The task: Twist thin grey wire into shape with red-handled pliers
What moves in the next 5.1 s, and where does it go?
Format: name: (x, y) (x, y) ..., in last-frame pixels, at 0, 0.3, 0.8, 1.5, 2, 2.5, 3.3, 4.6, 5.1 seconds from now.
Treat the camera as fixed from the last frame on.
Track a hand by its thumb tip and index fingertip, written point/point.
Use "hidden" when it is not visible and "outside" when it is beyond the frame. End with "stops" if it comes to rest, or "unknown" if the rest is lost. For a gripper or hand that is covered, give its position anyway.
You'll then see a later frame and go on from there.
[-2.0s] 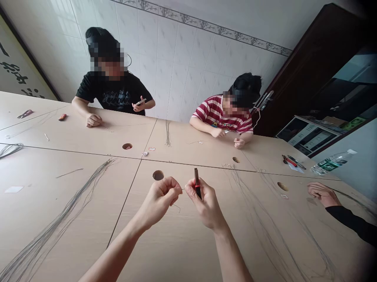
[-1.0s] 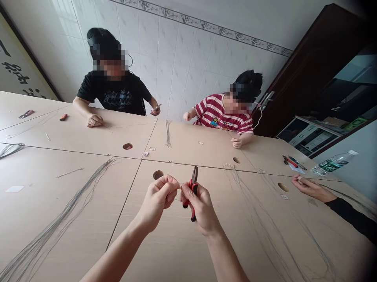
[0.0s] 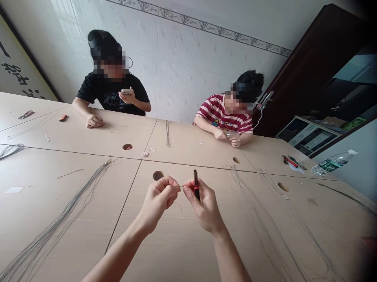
red-handled pliers: (196, 187) (197, 189) (198, 189) (198, 189) (199, 189) (197, 190) (196, 190) (209, 185) (215, 184)
thin grey wire: (181, 188) (182, 189) (183, 188) (184, 188) (184, 188) (183, 187) (183, 187) (169, 173) (172, 185)
left hand: (175, 188)/(174, 193) (177, 188)/(174, 193) (178, 187)/(178, 193) (180, 187)/(179, 192) (181, 188)/(180, 193) (179, 188)/(180, 190) (180, 187)/(182, 193) (131, 161)/(135, 159) unknown
right hand: (185, 187)/(186, 194) (186, 189)/(187, 196) (187, 188)/(191, 197) (187, 188)/(192, 198) (187, 188)/(192, 198) (186, 189)/(191, 198) (186, 190)/(190, 198) (198, 184)/(202, 193) (203, 183)/(208, 192)

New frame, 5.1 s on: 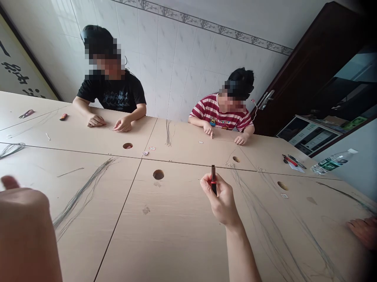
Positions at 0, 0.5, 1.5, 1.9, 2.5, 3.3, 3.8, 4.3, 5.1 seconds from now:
red-handled pliers: (214, 182) (205, 187) (204, 187) (199, 190) (208, 189) (216, 184) (201, 191) (205, 189) (206, 188)
thin grey wire: (171, 183) (173, 185) (172, 177) (166, 182) (189, 184) (185, 190) (172, 184) (189, 185) (189, 186)
right hand: (202, 180)/(207, 189) (194, 186)/(198, 194) (192, 185)/(195, 194) (188, 189)/(192, 197) (196, 186)/(198, 195) (204, 180)/(206, 189) (188, 188)/(191, 197) (193, 186)/(195, 195) (193, 185)/(196, 195)

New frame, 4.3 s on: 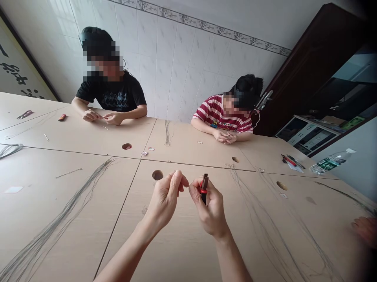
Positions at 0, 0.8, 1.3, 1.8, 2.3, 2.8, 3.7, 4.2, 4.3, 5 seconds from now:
red-handled pliers: (204, 190) (205, 189) (204, 189) (204, 187) (189, 185) (189, 185) (190, 185) stops
thin grey wire: (188, 186) (188, 187) (188, 186) (187, 185) (177, 177) (180, 179) (182, 178) (183, 179) (183, 179) (188, 183)
left hand: (182, 172)/(189, 189) (180, 184)/(182, 191) (182, 184)/(182, 191) (183, 183)/(181, 190) (175, 174)/(167, 182) (180, 176)/(169, 185) (180, 178)/(175, 185) (181, 177)/(175, 185) (181, 177)/(175, 185) (187, 184)/(171, 200)
right hand: (192, 187)/(194, 196) (192, 186)/(195, 196) (192, 186)/(194, 196) (191, 185)/(192, 194) (190, 189)/(185, 185) (189, 187)/(185, 184) (190, 185)/(187, 184) (190, 187)/(187, 189) (189, 187)/(188, 192) (187, 189)/(193, 196)

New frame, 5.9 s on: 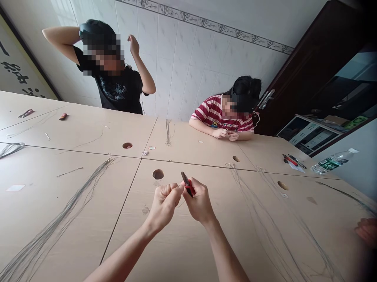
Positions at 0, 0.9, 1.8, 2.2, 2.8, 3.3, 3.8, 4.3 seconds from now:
red-handled pliers: (188, 185) (192, 186) (195, 189) stops
thin grey wire: (184, 183) (177, 183) (179, 186) (180, 190) stops
left hand: (182, 186)/(166, 201) (173, 182)/(173, 189) (174, 186)/(178, 186) (180, 189)/(179, 195) (178, 186)/(178, 196) (178, 186)/(177, 196) (179, 189)/(179, 197) (180, 191)/(178, 191)
right hand: (184, 188)/(186, 194) (181, 187)/(180, 187) (184, 189)/(187, 197) (183, 191)/(186, 198) (184, 191)/(186, 198) (185, 190)/(185, 193) (184, 191)/(188, 200) (184, 191)/(186, 198)

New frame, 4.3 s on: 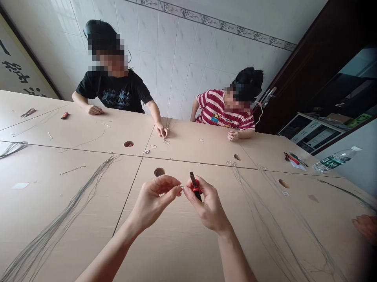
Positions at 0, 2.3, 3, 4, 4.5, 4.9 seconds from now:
red-handled pliers: (195, 187) (204, 179) (206, 182) hidden hidden hidden
thin grey wire: (183, 188) (171, 186) (182, 184) hidden hidden hidden
left hand: (181, 188)/(180, 188) (144, 194)/(146, 184) (180, 184)/(179, 190) (184, 189)/(187, 188) (201, 215)/(206, 217) (200, 214)/(203, 217)
right hand: (186, 188)/(187, 194) (195, 181)/(198, 187) (193, 183)/(195, 191) unknown

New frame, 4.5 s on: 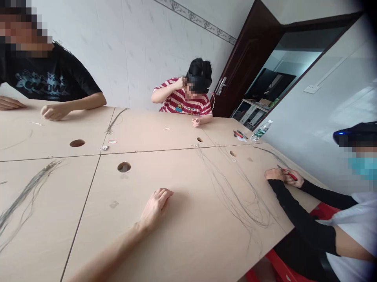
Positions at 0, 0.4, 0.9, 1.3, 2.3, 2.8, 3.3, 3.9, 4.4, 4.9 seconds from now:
red-handled pliers: hidden hidden (203, 154) (202, 160) (201, 172) (210, 177) (197, 183) (177, 193) stops
left hand: (169, 197)/(174, 197) (168, 196)/(172, 197) (166, 195)/(170, 199) (166, 195)/(171, 199) (167, 197)/(171, 201) (154, 202)/(163, 198) (51, 205)/(50, 193) (63, 197)/(59, 187) (52, 200)/(56, 189) (39, 186)/(43, 181)

